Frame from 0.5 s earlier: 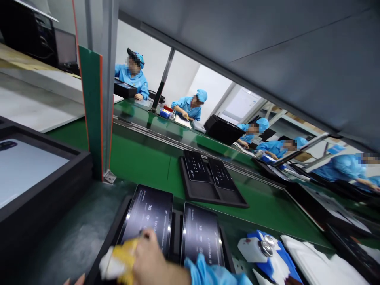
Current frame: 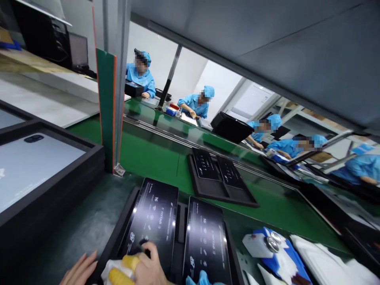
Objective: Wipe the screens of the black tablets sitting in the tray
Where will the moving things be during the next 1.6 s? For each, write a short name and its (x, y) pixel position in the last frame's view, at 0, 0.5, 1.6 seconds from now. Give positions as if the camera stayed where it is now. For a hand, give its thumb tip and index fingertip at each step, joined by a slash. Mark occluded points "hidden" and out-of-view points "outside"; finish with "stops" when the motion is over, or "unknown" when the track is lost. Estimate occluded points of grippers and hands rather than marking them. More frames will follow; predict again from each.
small white wiping cloth: (113, 271) outside (118, 258)
right hand: (121, 276)/(114, 268) (124, 278)/(118, 257) (127, 268)/(122, 243)

